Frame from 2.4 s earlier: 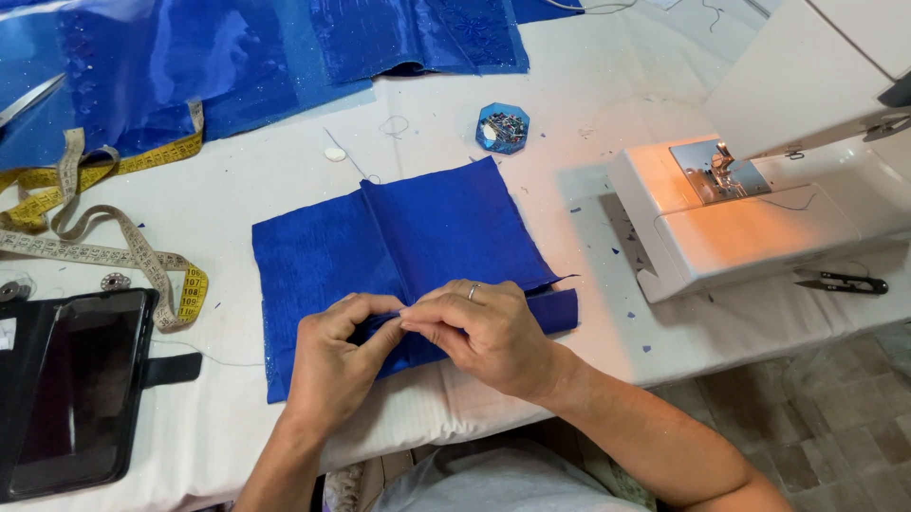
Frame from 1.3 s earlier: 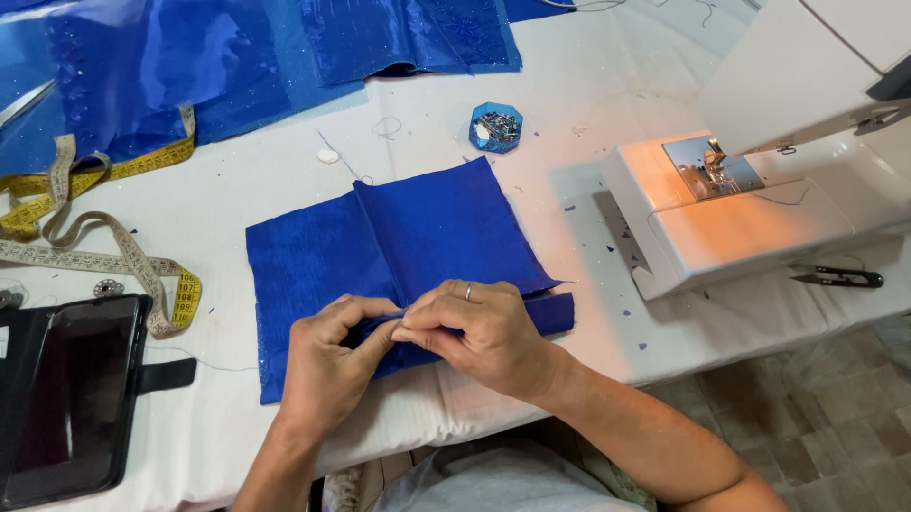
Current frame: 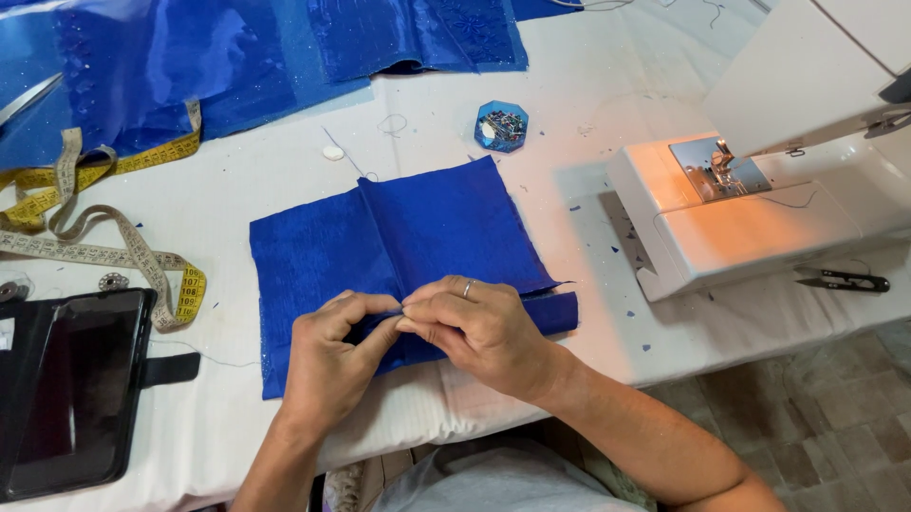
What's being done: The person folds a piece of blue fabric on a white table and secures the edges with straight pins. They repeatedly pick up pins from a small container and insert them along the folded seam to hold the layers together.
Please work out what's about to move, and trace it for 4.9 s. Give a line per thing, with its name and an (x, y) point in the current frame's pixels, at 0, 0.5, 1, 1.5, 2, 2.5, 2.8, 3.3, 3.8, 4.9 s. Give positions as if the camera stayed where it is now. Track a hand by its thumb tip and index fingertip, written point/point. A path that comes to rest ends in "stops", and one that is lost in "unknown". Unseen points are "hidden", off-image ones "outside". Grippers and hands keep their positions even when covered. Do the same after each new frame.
blue fabric panel with center seam: (404, 276) (402, 275) (395, 277) (391, 278) (392, 279) (391, 279) (392, 278) (384, 280) (384, 279) (375, 283)
right hand: (402, 325)/(407, 314) (415, 307)/(412, 296) (420, 297)/(421, 287) (407, 305)/(405, 297) (399, 319)/(403, 311) (401, 319)/(392, 318) (400, 323)/(408, 320) (437, 271)/(429, 242) (409, 325)/(409, 312) (423, 288)/(416, 293)

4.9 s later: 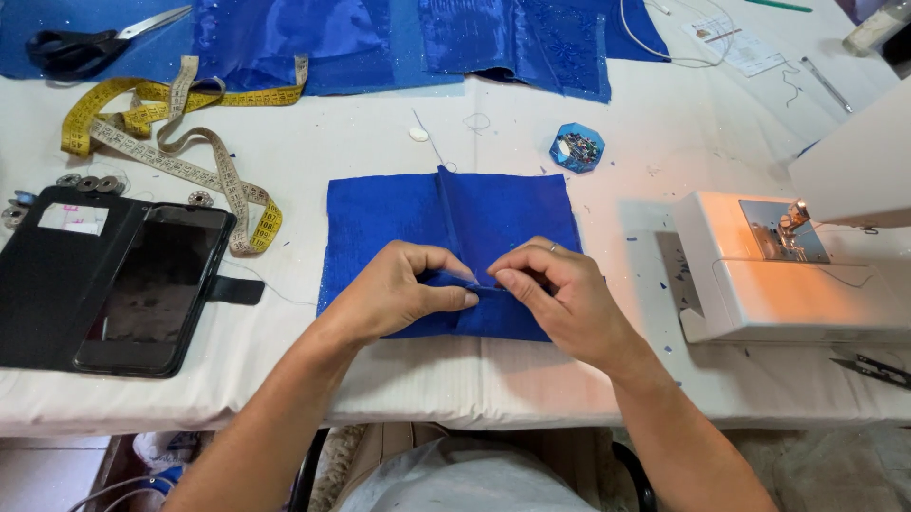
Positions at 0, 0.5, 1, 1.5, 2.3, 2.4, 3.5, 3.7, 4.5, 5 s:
right hand: (501, 270)/(492, 274) (590, 122)/(585, 110) (594, 136)/(598, 140) (587, 142)/(599, 138) (592, 135)/(590, 141) (589, 140)/(585, 134) (578, 150)/(576, 151) (576, 156)/(575, 159) (595, 155)/(610, 157) (573, 171)/(575, 175)

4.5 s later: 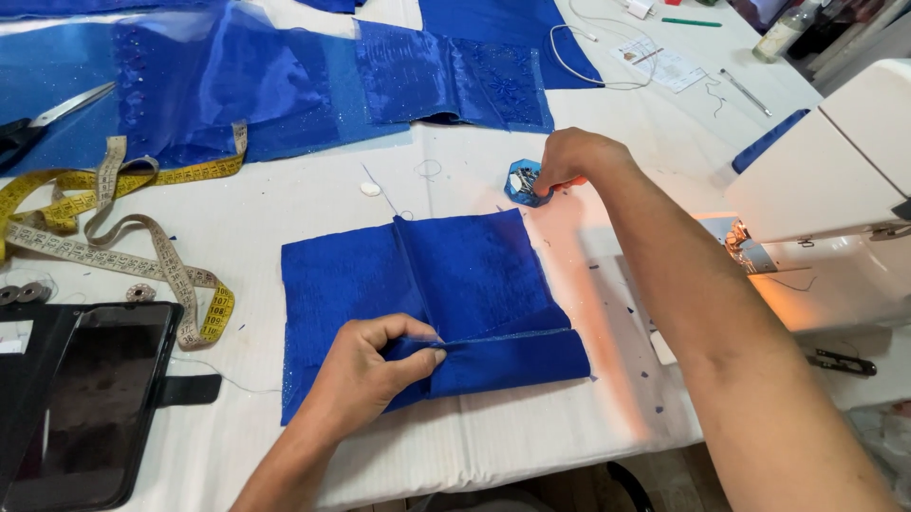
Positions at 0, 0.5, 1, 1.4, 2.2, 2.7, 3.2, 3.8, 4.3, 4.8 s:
straight pin: hidden hidden (465, 269) (434, 330) (426, 330) hidden hidden hidden (416, 334) (420, 331)
left hand: (441, 352)/(442, 351) (434, 352)/(442, 343) (430, 348)/(440, 337) (435, 349)/(439, 336) (439, 347)/(436, 334) (433, 343)/(424, 334) (431, 340)/(426, 334) (434, 340)/(426, 335) (435, 353)/(426, 336) (436, 372)/(433, 357)
right hand: (547, 191)/(561, 192) (528, 214)/(529, 216) (465, 262)/(466, 255) (446, 322)/(444, 318) (433, 323)/(434, 316) (423, 333)/(423, 335) (418, 338)/(424, 342) (419, 335)/(420, 341) (419, 322)/(426, 321) (422, 319)/(426, 319)

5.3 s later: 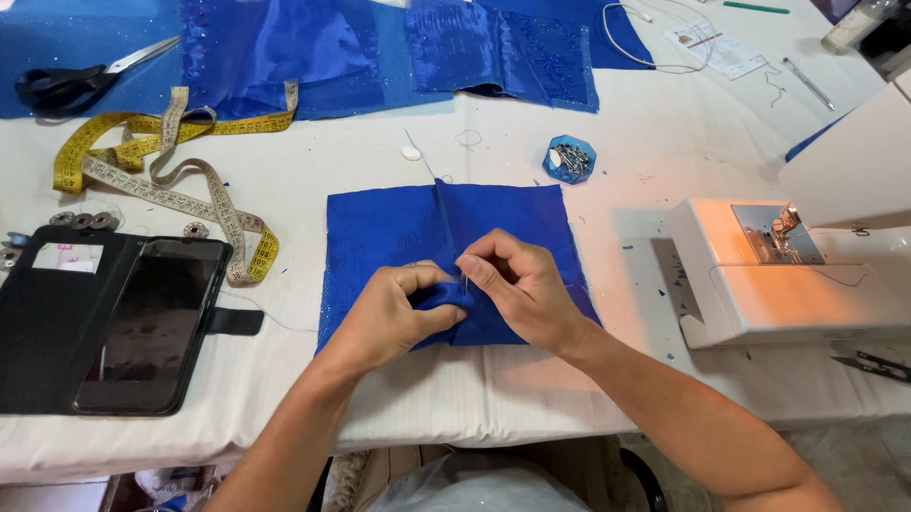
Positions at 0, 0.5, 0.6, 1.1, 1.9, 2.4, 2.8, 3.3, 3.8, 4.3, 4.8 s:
blue fabric panel with center seam: (451, 265) (453, 266) (453, 264) (454, 264) (470, 271) (477, 272) (432, 112) (424, 268) (435, 282) stops
straight pin: (464, 282) (467, 289) (469, 289) (461, 284) (449, 293) hidden hidden hidden hidden hidden hidden
left hand: (461, 318)/(466, 308) (460, 313)/(469, 303) (461, 314)/(470, 304) (457, 312)/(463, 299) (461, 316)/(462, 299) (458, 316)/(457, 296) (398, 75)/(386, 48) (424, 343)/(427, 343) (454, 394)/(441, 368) (454, 369)/(452, 345) (456, 358)/(453, 343)
right hand: (465, 252)/(456, 268) (466, 266)/(474, 276) (466, 267)/(475, 278) (472, 290)/(460, 260) (583, 332)/(584, 279) (585, 308)/(585, 291) (557, 83)/(569, 58) (543, 319)/(540, 315) (554, 375)/(550, 329) (550, 342)/(541, 330) (548, 319)/(535, 312)

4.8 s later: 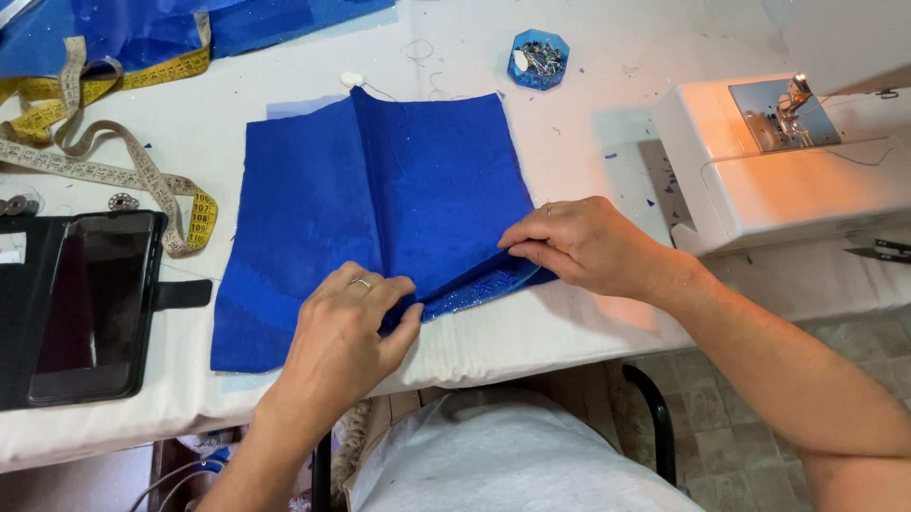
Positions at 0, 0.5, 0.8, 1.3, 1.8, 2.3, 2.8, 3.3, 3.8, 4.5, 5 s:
straight pin: hidden hidden hidden hidden hidden hidden hidden hidden hidden (492, 49) (417, 291)
left hand: (417, 303)/(413, 287) (411, 317)/(411, 299) (402, 340)/(401, 321) (400, 342)/(405, 318) (408, 353)/(391, 341) (402, 358)/(395, 330) (407, 356)/(404, 330) (405, 366)/(398, 328) (399, 365)/(397, 332) (391, 356)/(391, 326) (381, 347)/(390, 317)
right hand: (514, 249)/(499, 243) (535, 269)/(520, 261) (542, 280)/(528, 275) (566, 276)/(531, 274) (560, 270)/(540, 280) (555, 277)/(538, 278) (576, 78)/(555, 83) (550, 52)/(544, 66) (543, 30)/(541, 35) (502, 40)/(485, 44) (428, 288)/(416, 290)

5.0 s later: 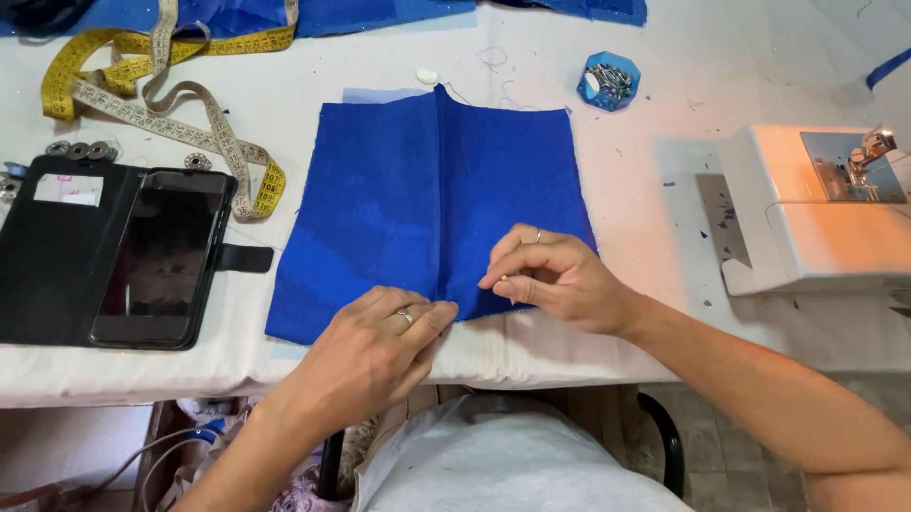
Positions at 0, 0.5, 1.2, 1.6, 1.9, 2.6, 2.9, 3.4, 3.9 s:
left hand: (438, 338)/(452, 310) (429, 324)/(461, 304) (456, 305)/(468, 299) (454, 307)/(453, 310) (453, 304)/(446, 312) (468, 294)/(458, 300) stops
right hand: (495, 287)/(482, 288) (487, 282)/(492, 275) (495, 275)/(488, 262) (491, 284)/(486, 271) (490, 281)/(485, 271) (488, 290)/(478, 279) (487, 281)/(476, 272) (486, 305)/(488, 291) (483, 335)/(485, 320)

